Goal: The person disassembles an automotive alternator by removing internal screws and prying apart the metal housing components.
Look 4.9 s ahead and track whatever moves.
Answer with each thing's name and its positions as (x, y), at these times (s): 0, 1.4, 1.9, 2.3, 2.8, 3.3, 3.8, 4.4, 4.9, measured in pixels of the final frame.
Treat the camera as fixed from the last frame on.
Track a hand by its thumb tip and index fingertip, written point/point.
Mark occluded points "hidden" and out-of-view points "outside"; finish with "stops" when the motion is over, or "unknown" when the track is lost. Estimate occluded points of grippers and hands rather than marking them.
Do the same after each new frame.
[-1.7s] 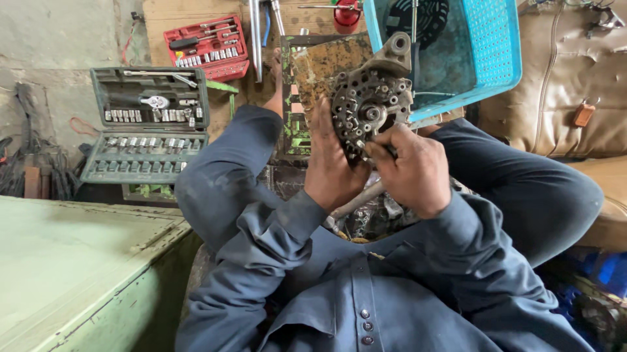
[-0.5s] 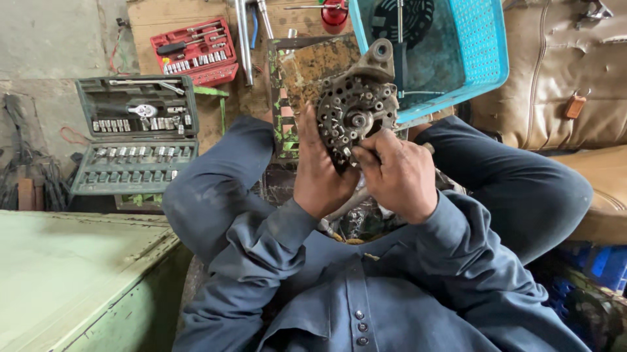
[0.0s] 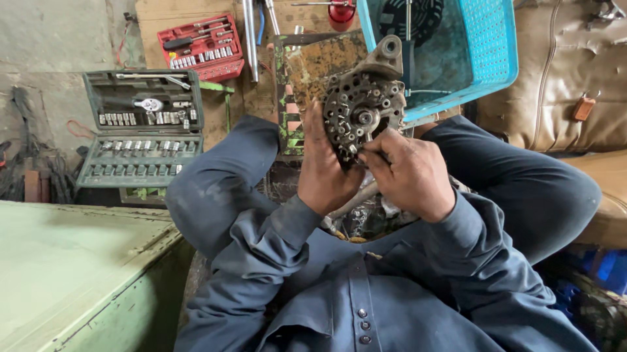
small dark prying tool: (382, 156) (379, 157) (419, 109) (417, 89) (419, 102) (418, 98) stops
right hand: (360, 153)/(371, 151) (360, 153)/(367, 150) (420, 102)/(421, 100) (398, 85)/(404, 85) (399, 101)/(405, 98) (403, 91)/(413, 89) (400, 90)/(411, 95) (400, 98)/(409, 99) (397, 97)/(408, 99)

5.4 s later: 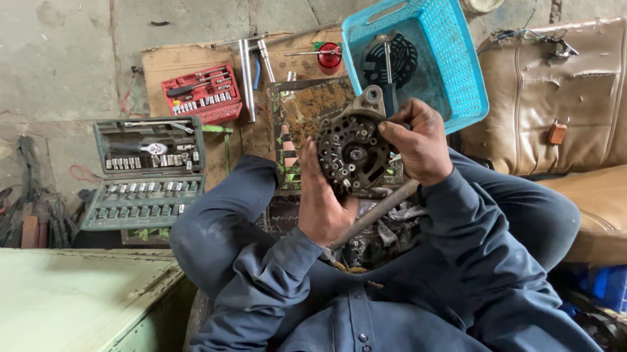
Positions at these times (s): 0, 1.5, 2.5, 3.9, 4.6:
small dark prying tool: (402, 125) (403, 124) (410, 129) (435, 129) (417, 122)
right hand: (385, 128)/(397, 125) (381, 130)/(397, 125) (409, 116)/(416, 109) (437, 123)/(441, 124) (421, 116)/(420, 103)

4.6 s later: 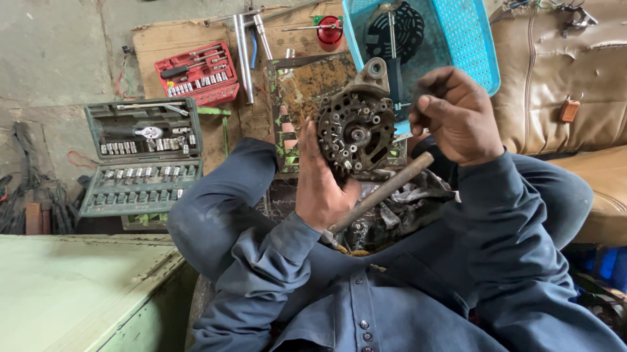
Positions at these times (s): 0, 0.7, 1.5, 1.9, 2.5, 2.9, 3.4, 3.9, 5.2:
small dark prying tool: (421, 102) (411, 103) (409, 102) (405, 105) (404, 104) (406, 105) (408, 100) (403, 107) (405, 105)
right hand: (426, 95)/(424, 82) (389, 102)/(397, 103) (387, 101)/(398, 102) (385, 108)/(394, 106) (382, 106)/(391, 104) (386, 105)/(397, 107) (387, 103)/(400, 102) (386, 104)/(396, 107) (385, 107)/(397, 108)

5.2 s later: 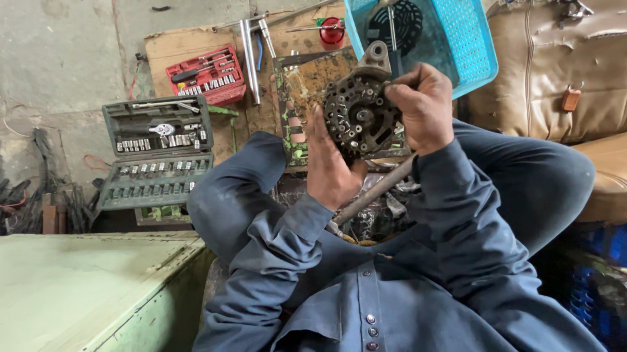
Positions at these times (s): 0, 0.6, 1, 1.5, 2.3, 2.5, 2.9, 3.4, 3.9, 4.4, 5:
metal alternator: (362, 110) (363, 107) (362, 109) (361, 120) (361, 168) (360, 152) (367, 114) (362, 98) stops
small dark prying tool: (407, 86) (409, 87) (407, 83) (462, 94) (489, 152) (442, 150) (419, 95) (412, 85) (412, 79) (416, 79) (415, 83)
left hand: (360, 156)/(313, 108) (362, 156)/(316, 108) (365, 155)/(314, 107) (362, 170)/(314, 121) (355, 214)/(313, 167) (358, 197)/(305, 154) (363, 168)/(318, 114) (363, 149)/(317, 98) stops
right hand: (387, 89)/(399, 89) (388, 90)/(398, 87) (391, 83)/(403, 83) (464, 78)/(477, 82) (509, 149)/(503, 145) (461, 145)/(457, 133) (409, 90)/(410, 85) (396, 77)/(406, 82) (398, 76)/(407, 76) stops

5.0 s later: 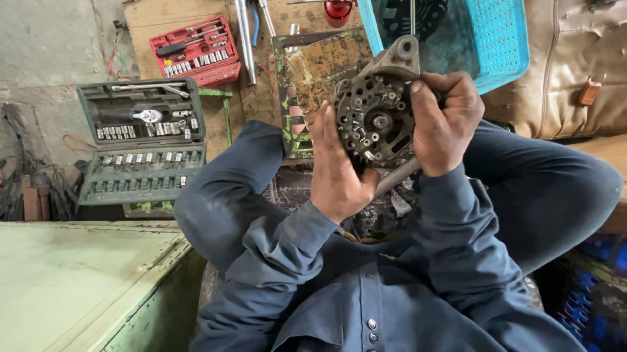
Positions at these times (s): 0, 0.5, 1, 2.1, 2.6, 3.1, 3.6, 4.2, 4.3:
small dark prying tool: (435, 95) (430, 96) (434, 91) (432, 96) (431, 97) (431, 90) (432, 93) (400, 144) (398, 143)
right hand: (418, 84)/(423, 86) (413, 85)/(420, 89) (419, 81)/(424, 88) (414, 85)/(422, 93) (414, 84)/(422, 92) (416, 85)/(424, 91) (415, 83)/(423, 91) (382, 141)/(387, 132) (379, 138)/(384, 130)

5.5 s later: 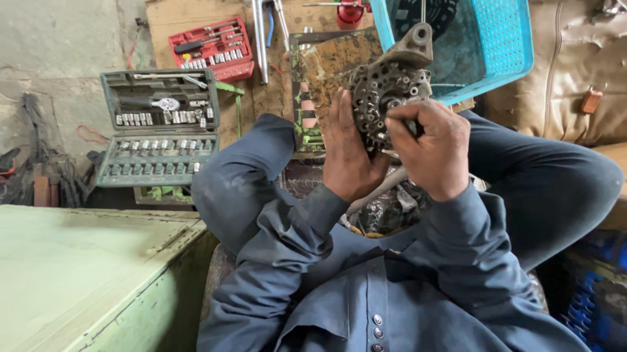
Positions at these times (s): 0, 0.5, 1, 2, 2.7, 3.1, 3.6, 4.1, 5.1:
small dark prying tool: (410, 126) (411, 125) (402, 130) (407, 120) (430, 128) (414, 142) (412, 149) (413, 143) (450, 86)
right hand: (389, 119)/(392, 111) (390, 127)/(392, 116) (383, 129)/(384, 119) (391, 119)/(396, 111) (407, 118)/(417, 115) (396, 133)/(405, 135) (389, 140)/(402, 142) (395, 134)/(409, 135) (427, 74)/(438, 76)

